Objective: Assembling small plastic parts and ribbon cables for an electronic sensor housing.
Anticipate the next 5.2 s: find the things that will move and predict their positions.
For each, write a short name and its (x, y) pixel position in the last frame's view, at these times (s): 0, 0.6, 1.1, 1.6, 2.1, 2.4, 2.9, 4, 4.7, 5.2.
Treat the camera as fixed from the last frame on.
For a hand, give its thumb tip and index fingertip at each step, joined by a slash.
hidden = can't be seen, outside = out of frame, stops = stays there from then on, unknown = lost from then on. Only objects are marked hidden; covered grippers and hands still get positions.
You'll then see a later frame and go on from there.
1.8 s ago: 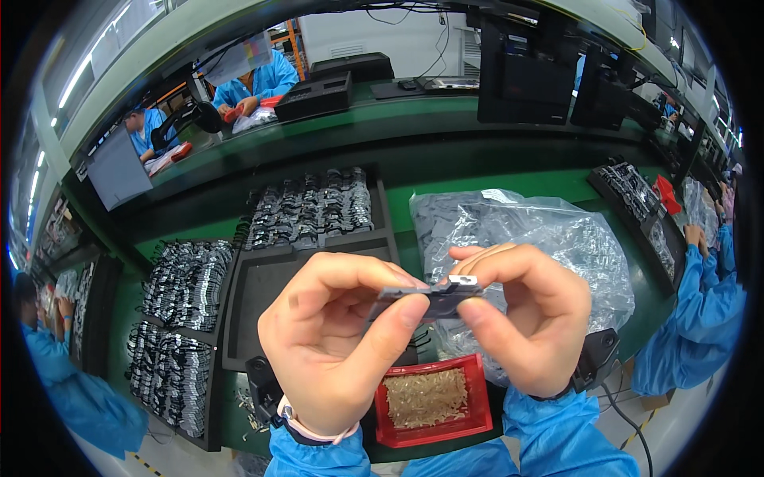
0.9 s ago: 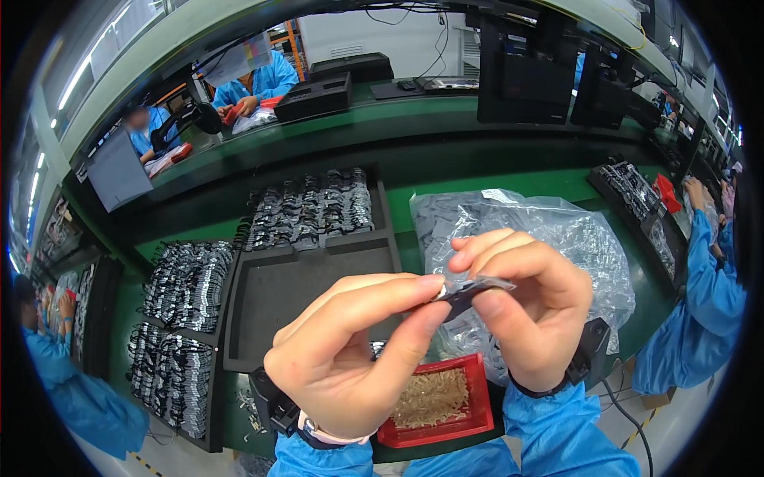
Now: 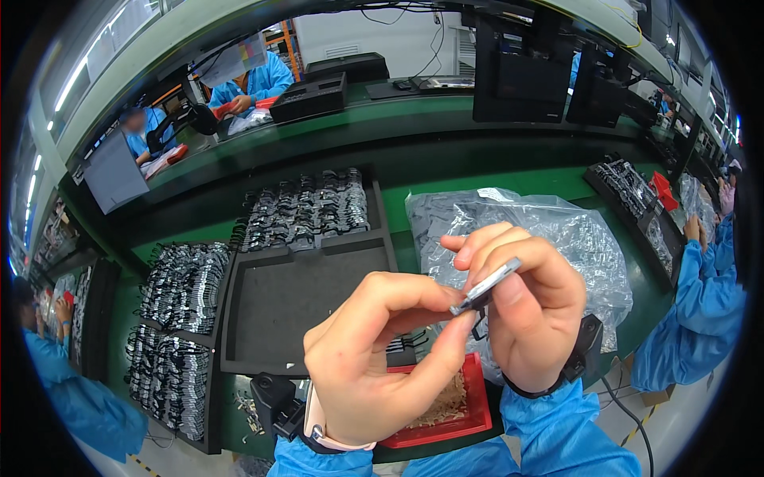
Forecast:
gray plastic plate with ribbon cable attached: (486, 287) (463, 297) (581, 327) (545, 294) (476, 289) (479, 300) (482, 314) (488, 323) (496, 322) (491, 298)
left hand: (457, 322)/(434, 293) (419, 321)/(419, 310) (433, 357)/(433, 350) (438, 377)/(437, 371) (426, 316)/(432, 293) (443, 316)/(456, 301) (433, 321)/(452, 305) (459, 332)/(448, 312) (449, 327)/(459, 318) (435, 324)/(447, 303)
right hand: (484, 293)/(478, 275) (460, 303)/(455, 288) (574, 323)/(563, 321) (562, 286)/(544, 289) (484, 291)/(481, 273) (459, 314)/(461, 291) (459, 318)/(467, 302) (459, 330)/(471, 314) (465, 329)/(471, 312) (462, 313)/(472, 294)

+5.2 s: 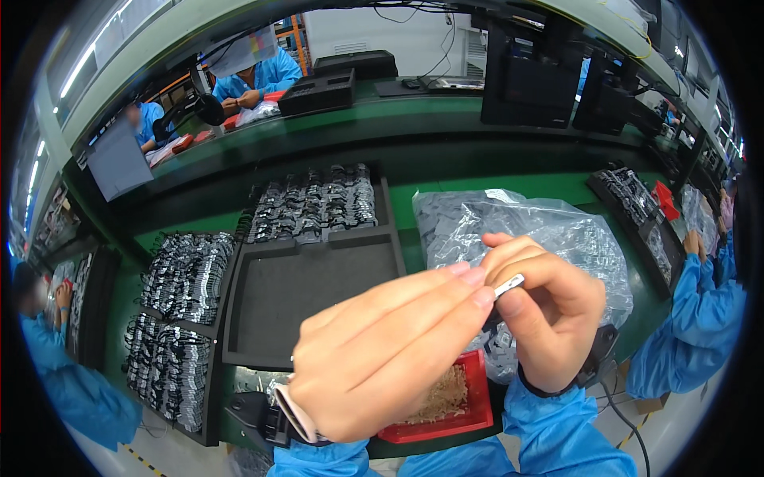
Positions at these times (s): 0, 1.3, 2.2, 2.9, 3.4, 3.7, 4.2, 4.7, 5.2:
gray plastic plate with ribbon cable attached: (506, 287) (391, 334) stops
black flexible ribbon cable: hidden hidden hidden hidden (340, 386) (369, 358) (583, 240) (631, 248) (618, 237)
left hand: (453, 311)/(466, 290) (362, 339)/(373, 328) (345, 391)/(352, 382) (350, 388)/(352, 380) (342, 377)/(342, 371) (356, 353)/(364, 341) (487, 298)/(492, 268) (513, 338)/(516, 333) (513, 312)/(511, 301)
right hand: (477, 303)/(486, 285) (549, 231)/(519, 211) (547, 239)/(519, 223) (546, 248)/(515, 228) (541, 253)/(509, 236) (469, 316)/(452, 283) (602, 234)/(586, 223) (650, 230)/(637, 226) (637, 217)/(618, 211)

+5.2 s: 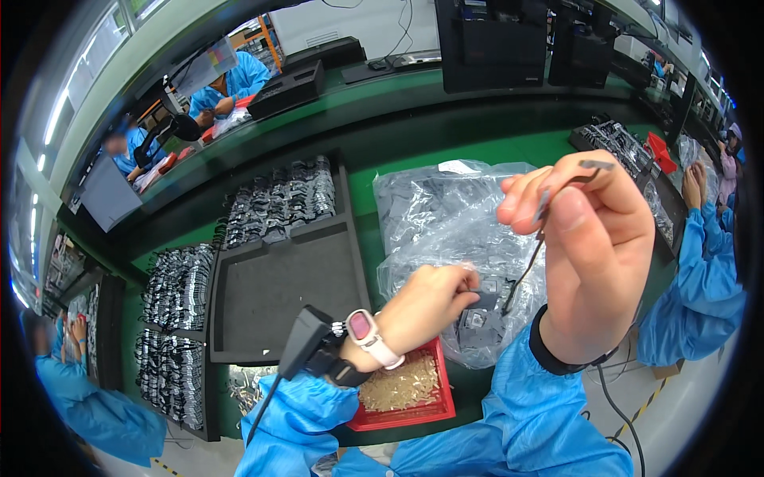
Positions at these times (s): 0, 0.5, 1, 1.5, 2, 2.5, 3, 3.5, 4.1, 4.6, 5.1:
black flexible ribbon cable: (543, 215) (414, 287) (370, 299) (364, 321) (383, 324) (407, 296) (412, 280) (405, 275) (367, 341) (339, 354) (330, 358)
gray plastic plate: hidden (332, 241) (338, 262) (331, 269) (326, 249) (372, 325) (402, 361) (361, 295) (301, 303) (290, 314) (293, 318)
left hand: (473, 296)/(470, 284) (314, 286)/(338, 273) (323, 311)/(323, 292) (317, 327)/(318, 304) (316, 297)/(310, 291) (348, 354)/(347, 346) (372, 377)/(372, 370) (342, 316)/(355, 299) (305, 318)/(287, 256) (289, 330)/(307, 245) (301, 336)/(310, 250)
right hand: (570, 183)/(543, 177) (413, 290)/(414, 268) (373, 301)/(363, 283) (352, 314)/(356, 293) (375, 314)/(360, 304) (415, 299)/(410, 285) (414, 292)/(407, 270) (411, 285)/(408, 262) (362, 350)/(352, 336) (345, 360)/(332, 334) (332, 367)/(329, 344)

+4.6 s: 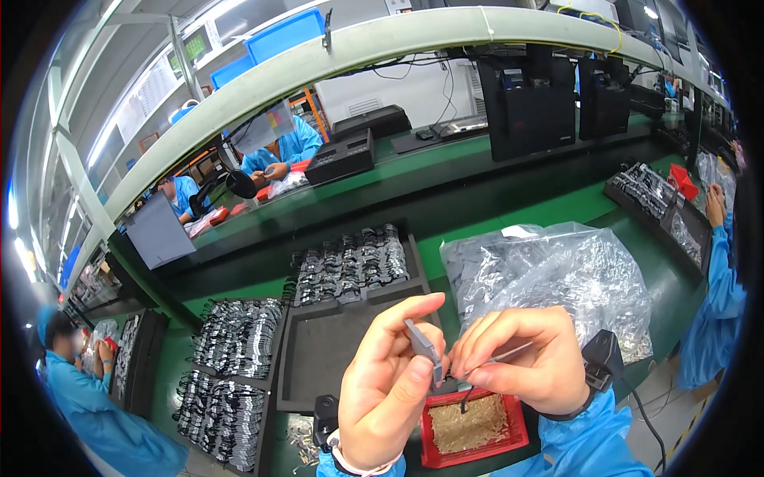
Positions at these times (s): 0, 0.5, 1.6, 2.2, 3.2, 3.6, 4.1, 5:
black flexible ribbon cable: (468, 376) (461, 379) (467, 374) (467, 372) (418, 339) (453, 312) (466, 329) (456, 340)
gray plastic plate: (425, 349) (434, 350) (439, 353) (439, 349) (391, 342) (468, 342) (490, 368) (483, 379)
left hand: (433, 359)/(432, 296) (446, 361)/(443, 298) (446, 369)/(436, 296) (449, 366)/(437, 296) (383, 338)/(359, 325) (471, 361)/(446, 334) (447, 349)/(451, 332) (423, 352)/(425, 341)
right hand: (471, 380)/(463, 360) (462, 387)/(461, 368) (465, 388)/(463, 367) (462, 386)/(463, 363) (431, 357)/(447, 330) (471, 325)/(474, 312) (478, 345)/(471, 336) (480, 350)/(478, 346)

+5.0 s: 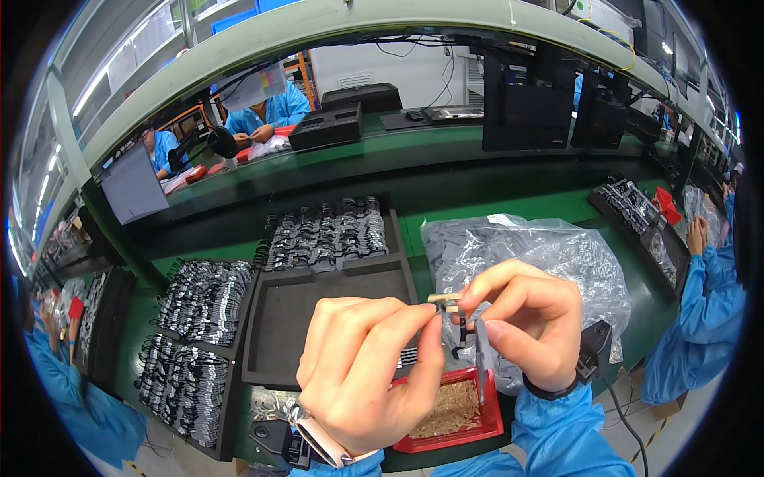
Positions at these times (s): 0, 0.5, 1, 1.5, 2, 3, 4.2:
black flexible ribbon cable: (456, 314) (456, 327) (460, 326) (456, 328) (456, 331) (472, 295) (466, 294)
gray plastic plate: (481, 358) (460, 369) (463, 367) (457, 369) (461, 373) (497, 325) (495, 320)
left hand: (418, 325)/(425, 311) (429, 326)/(439, 311) (420, 326)/(424, 311) (434, 323)/(437, 304) (429, 327)/(437, 308) (432, 328)/(454, 312) (435, 306)/(446, 296)
right hand: (479, 327)/(478, 322) (467, 339)/(469, 328) (473, 339)/(478, 331) (467, 341)/(473, 330) (466, 343)/(469, 332) (488, 296)/(478, 285) (486, 294)/(475, 288)

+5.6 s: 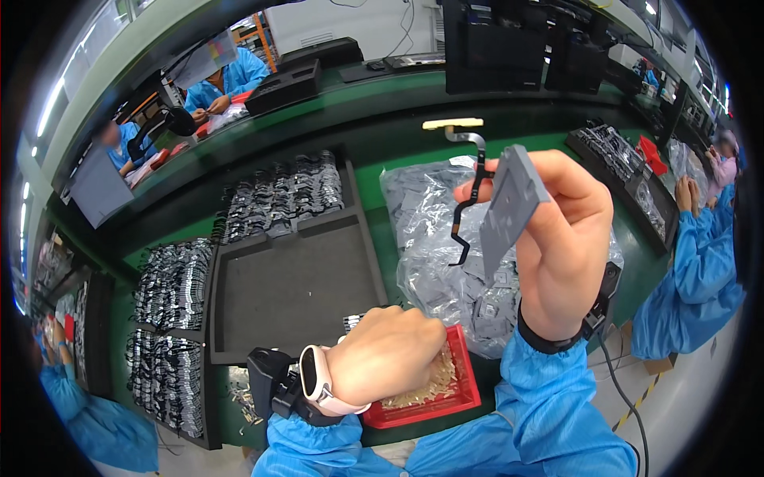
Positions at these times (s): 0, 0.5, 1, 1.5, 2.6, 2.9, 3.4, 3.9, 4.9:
black flexible ribbon cable: (479, 176) (474, 264) (408, 295) (425, 293) (392, 275) (377, 268) (368, 265) (364, 263) (397, 286)
gray plastic plate: (511, 207) (454, 301) (357, 288) (375, 292) (359, 300) (350, 291) (342, 292) (341, 291) (392, 299)
left hand: (420, 358)/(414, 351) (439, 292)/(470, 286) (342, 289)/(351, 264) (358, 300)/(357, 275) (389, 316)/(369, 292) (372, 302)/(358, 269) (366, 304)/(343, 273) (365, 297)/(342, 276) (360, 302)/(351, 290)
right hand: (514, 183)/(485, 163) (471, 303)/(480, 298) (432, 291)/(412, 258) (413, 316)/(401, 285) (403, 319)/(409, 300) (391, 318)/(395, 297) (377, 327)/(383, 291) (379, 324)/(382, 293) (396, 301)/(399, 255)

